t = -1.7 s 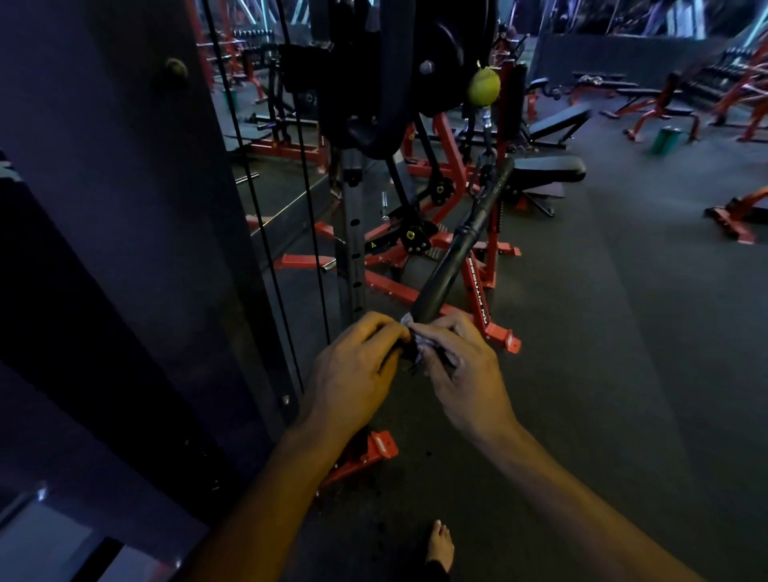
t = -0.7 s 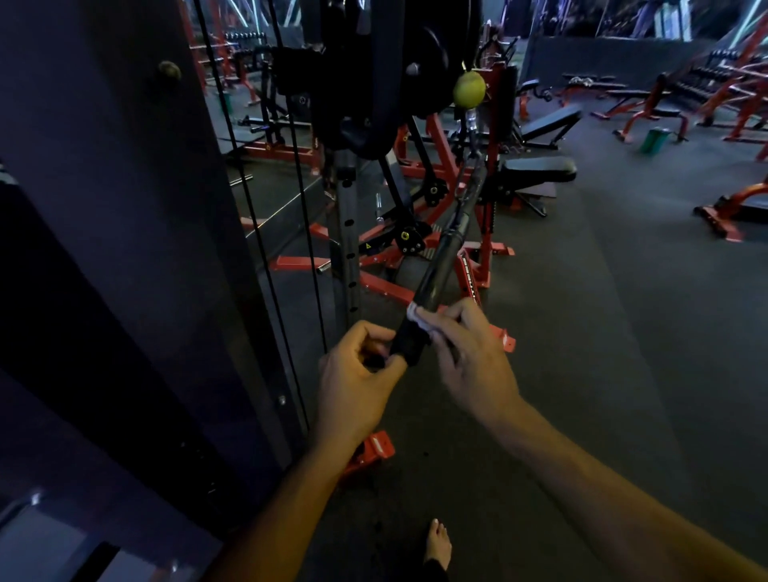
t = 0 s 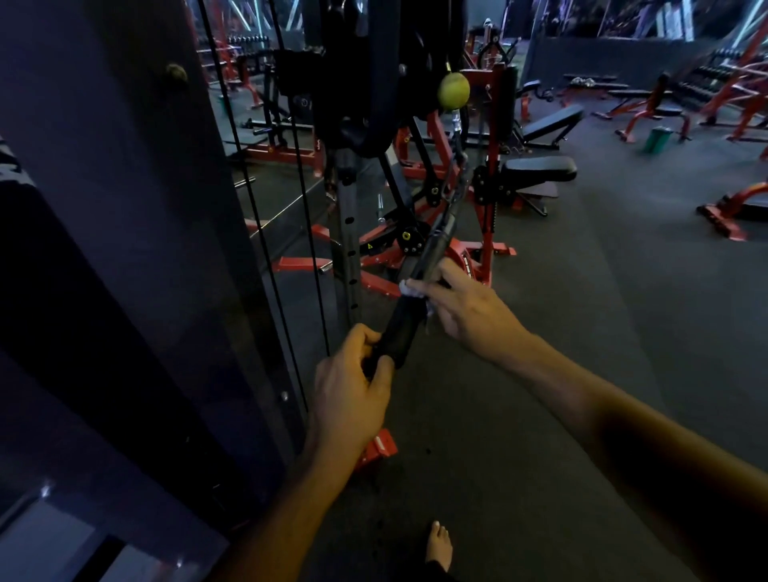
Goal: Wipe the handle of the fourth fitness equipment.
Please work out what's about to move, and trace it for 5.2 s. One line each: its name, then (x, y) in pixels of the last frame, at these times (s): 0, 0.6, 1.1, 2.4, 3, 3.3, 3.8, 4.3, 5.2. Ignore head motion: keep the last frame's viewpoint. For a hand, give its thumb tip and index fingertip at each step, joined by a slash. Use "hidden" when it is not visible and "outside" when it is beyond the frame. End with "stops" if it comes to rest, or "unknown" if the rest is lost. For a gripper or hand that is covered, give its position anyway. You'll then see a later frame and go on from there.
black straight cable bar handle: (440, 232) (441, 232) (433, 226) (405, 237) (404, 236) (409, 233) (418, 228) (421, 235) (456, 237)
small crumpled white wipe: (413, 290) (407, 330) (409, 298) (387, 288) (380, 320) (395, 261) (411, 252) (378, 328) (390, 328)
left hand: (385, 354)/(385, 342) (396, 372)/(397, 350) (419, 362)/(414, 355) (390, 386)/(387, 370) (390, 388)/(390, 367) (395, 388)/(392, 372) (390, 375)/(367, 338) (390, 376)/(375, 352) (405, 366)/(405, 340)
right hand: (431, 299)/(411, 280) (422, 336)/(404, 323) (430, 306)/(407, 291) (414, 302)/(387, 282) (407, 334)/(379, 313) (417, 274)/(396, 254) (423, 260)/(408, 243) (391, 336)/(378, 323) (408, 345)/(387, 322)

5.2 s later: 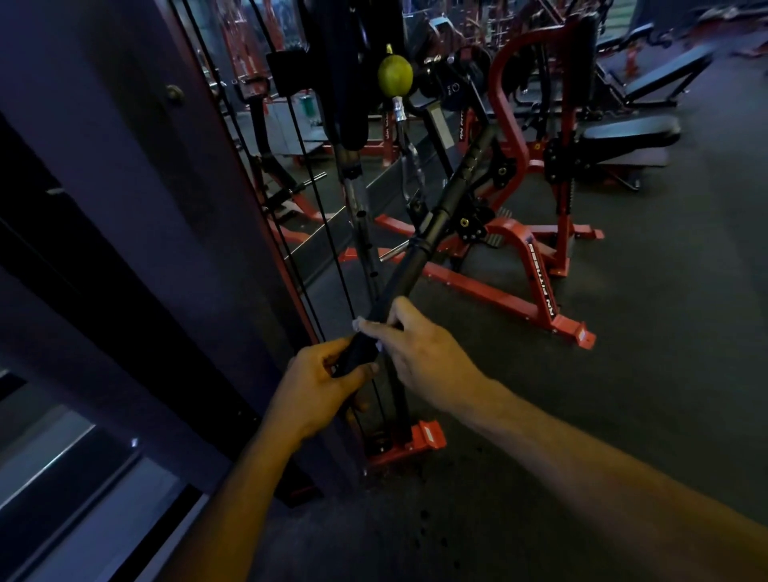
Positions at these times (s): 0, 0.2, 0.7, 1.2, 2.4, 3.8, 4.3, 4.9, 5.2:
black straight cable bar handle: (433, 229) (431, 232) (427, 235) (439, 230) (389, 236) (406, 234) (413, 232) stops
small crumpled white wipe: (364, 326) (402, 272) (360, 326) (415, 259) (363, 275) (346, 316) (378, 281) (361, 313) (398, 283)
left hand: (376, 365)/(375, 339) (375, 366)/(374, 335) (369, 363)/(372, 344) (380, 364)/(385, 341) (329, 356)/(329, 359) (325, 336)/(338, 370) (333, 335)/(369, 357) stops
right hand: (382, 344)/(359, 320) (414, 281)/(396, 264) (371, 333)/(360, 318) (430, 263)/(416, 251) (374, 279)/(364, 269) (357, 322)/(344, 309) (386, 291)/(374, 273) (376, 322)/(355, 308) (404, 292)/(398, 276)

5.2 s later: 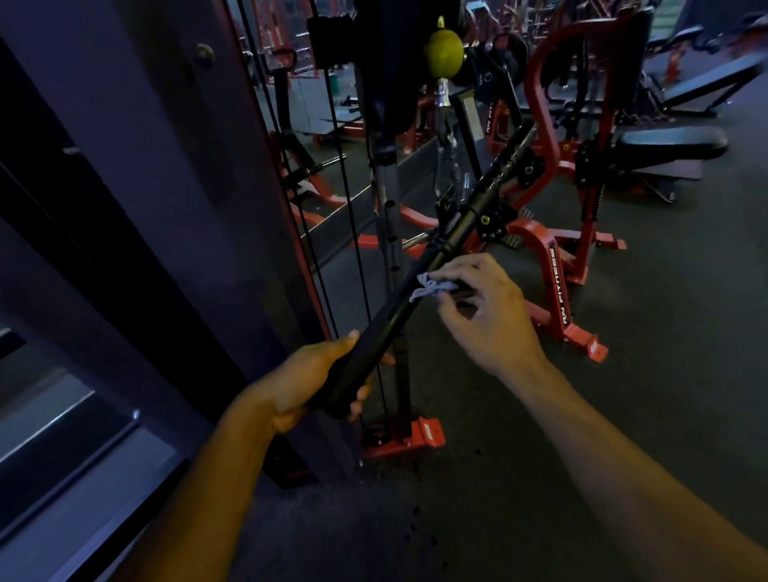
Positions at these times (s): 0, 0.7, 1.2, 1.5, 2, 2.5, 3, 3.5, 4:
black straight cable bar handle: (456, 233) (457, 233) (441, 234) (431, 240) (428, 237) stops
small crumpled white wipe: (432, 286) (413, 306) (428, 316) (398, 329) (374, 330) (392, 293) (361, 330) (372, 309) (339, 339)
left hand: (359, 330)/(391, 364) (373, 318)/(395, 338) (363, 328)/(385, 346) (352, 334)/(377, 350) (351, 334)/(377, 363) (352, 338)/(376, 368) (355, 339)/(379, 366) (351, 338)/(375, 363) (349, 340)/(356, 377)
right hand: (438, 296)/(432, 278) (400, 313)/(408, 290) (428, 318)/(423, 303) (398, 333)/(404, 311) (378, 339)/(376, 326) (396, 296)/(397, 288) (367, 334)/(365, 316) (364, 348)/(375, 307) (349, 370)/(344, 351)

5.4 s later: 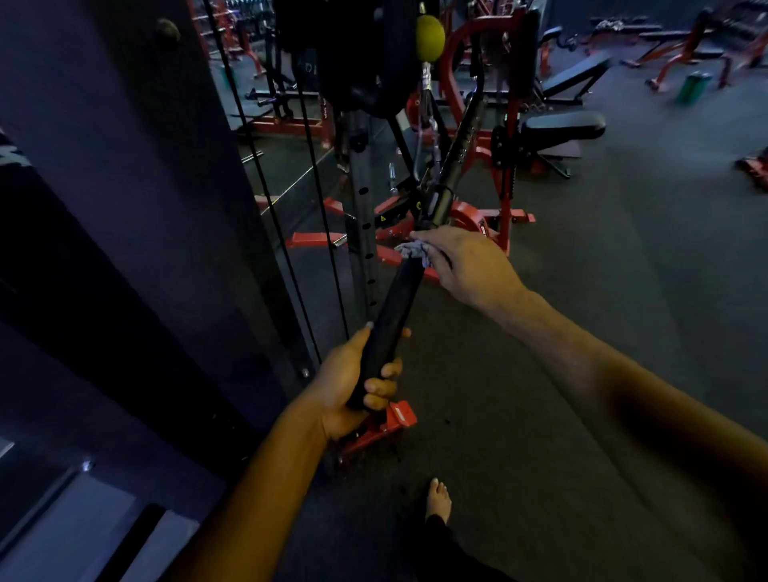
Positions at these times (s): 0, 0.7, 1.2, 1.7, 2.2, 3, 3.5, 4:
black straight cable bar handle: (438, 212) (438, 212) (431, 212) (431, 206) (420, 210) (423, 208) (424, 209) (449, 203)
small crumpled white wipe: (413, 251) (376, 326) (392, 276) (413, 229) (380, 297) (401, 238) (385, 284) (409, 240)
left hand: (375, 322)/(410, 336) (380, 326)/(403, 347) (366, 326)/(400, 341) (364, 319)/(400, 336) (358, 321)/(386, 346) (361, 317)/(383, 330) (398, 336)/(371, 293) (402, 330)/(386, 301)
right hand: (426, 246)/(414, 231) (390, 326)/(377, 321) (397, 275)/(388, 277) (410, 226)/(402, 227) (371, 296)/(365, 301) (404, 231)/(391, 237) (384, 280)/(370, 284) (422, 237)/(406, 239)

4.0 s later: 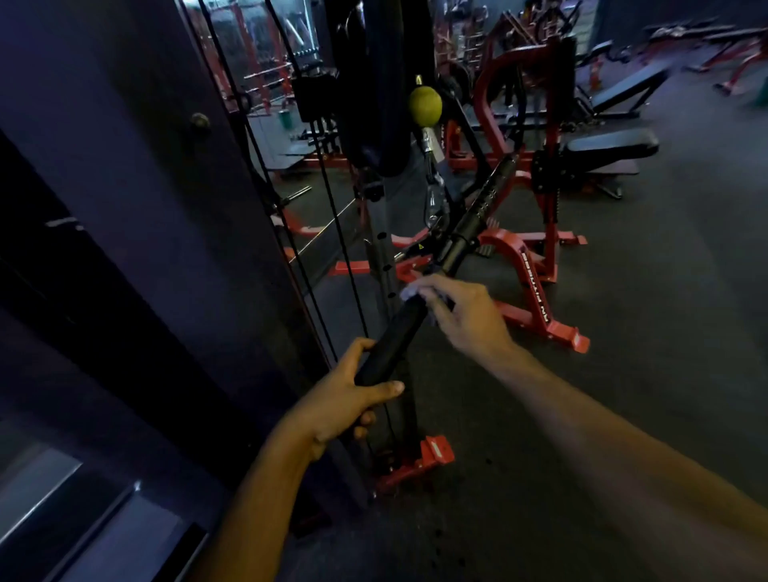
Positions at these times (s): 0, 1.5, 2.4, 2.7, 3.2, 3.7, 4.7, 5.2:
black straight cable bar handle: (450, 256) (442, 254) (435, 256) (445, 255) (440, 261) (430, 265) (423, 270) (421, 272)
small crumpled white wipe: (412, 292) (423, 282) (401, 316) (406, 290) (395, 331) (388, 352) (408, 290) (366, 381)
left hand: (403, 383)/(390, 352) (397, 388)/(390, 365) (384, 382)/(371, 353) (384, 382)/(371, 354) (401, 382)/(375, 374) (395, 389)/(371, 371) (382, 394)/(361, 363) (366, 406)/(361, 381)
right hand: (425, 289)/(409, 290) (434, 279)/(419, 275) (399, 313)/(387, 316) (404, 288)/(394, 291) (389, 327)/(386, 328) (375, 354)/(371, 356) (401, 288)/(398, 295) (356, 381)/(352, 380)

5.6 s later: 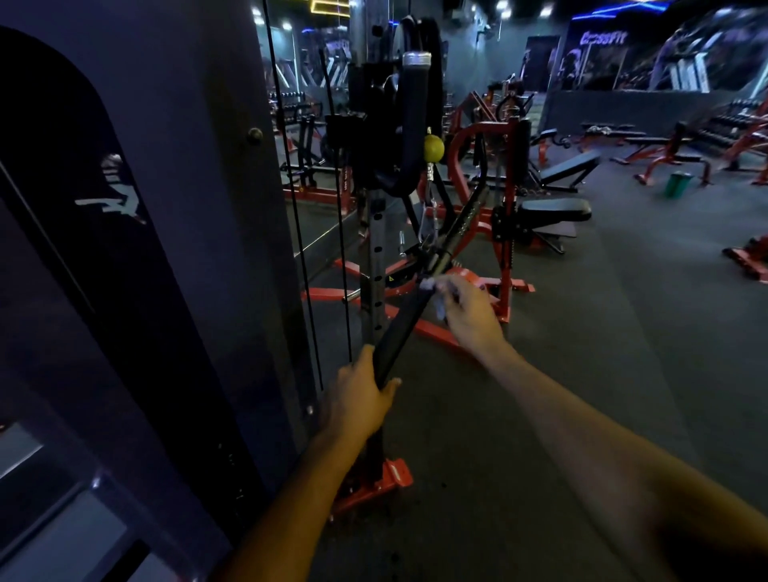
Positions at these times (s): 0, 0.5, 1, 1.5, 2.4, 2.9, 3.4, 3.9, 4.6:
small crumpled white wipe: (432, 288) (432, 294) (429, 286) (398, 292) (399, 287) (438, 302) hidden hidden (460, 307)
left hand: (396, 373)/(377, 350) (404, 384)/(399, 369) (391, 355)/(391, 371) (395, 357)/(390, 371) (393, 361)/(386, 365) (399, 361)/(390, 364) (397, 364)/(392, 361) (396, 364)/(383, 359) (383, 337)/(372, 348)
right hand: (440, 286)/(426, 291) (438, 301)/(433, 298) (436, 297)/(429, 293) (409, 308)/(398, 303) (407, 277)/(402, 294) (430, 306)/(419, 301) (445, 267)/(420, 269) (416, 286)/(408, 277) (454, 310)/(449, 301)

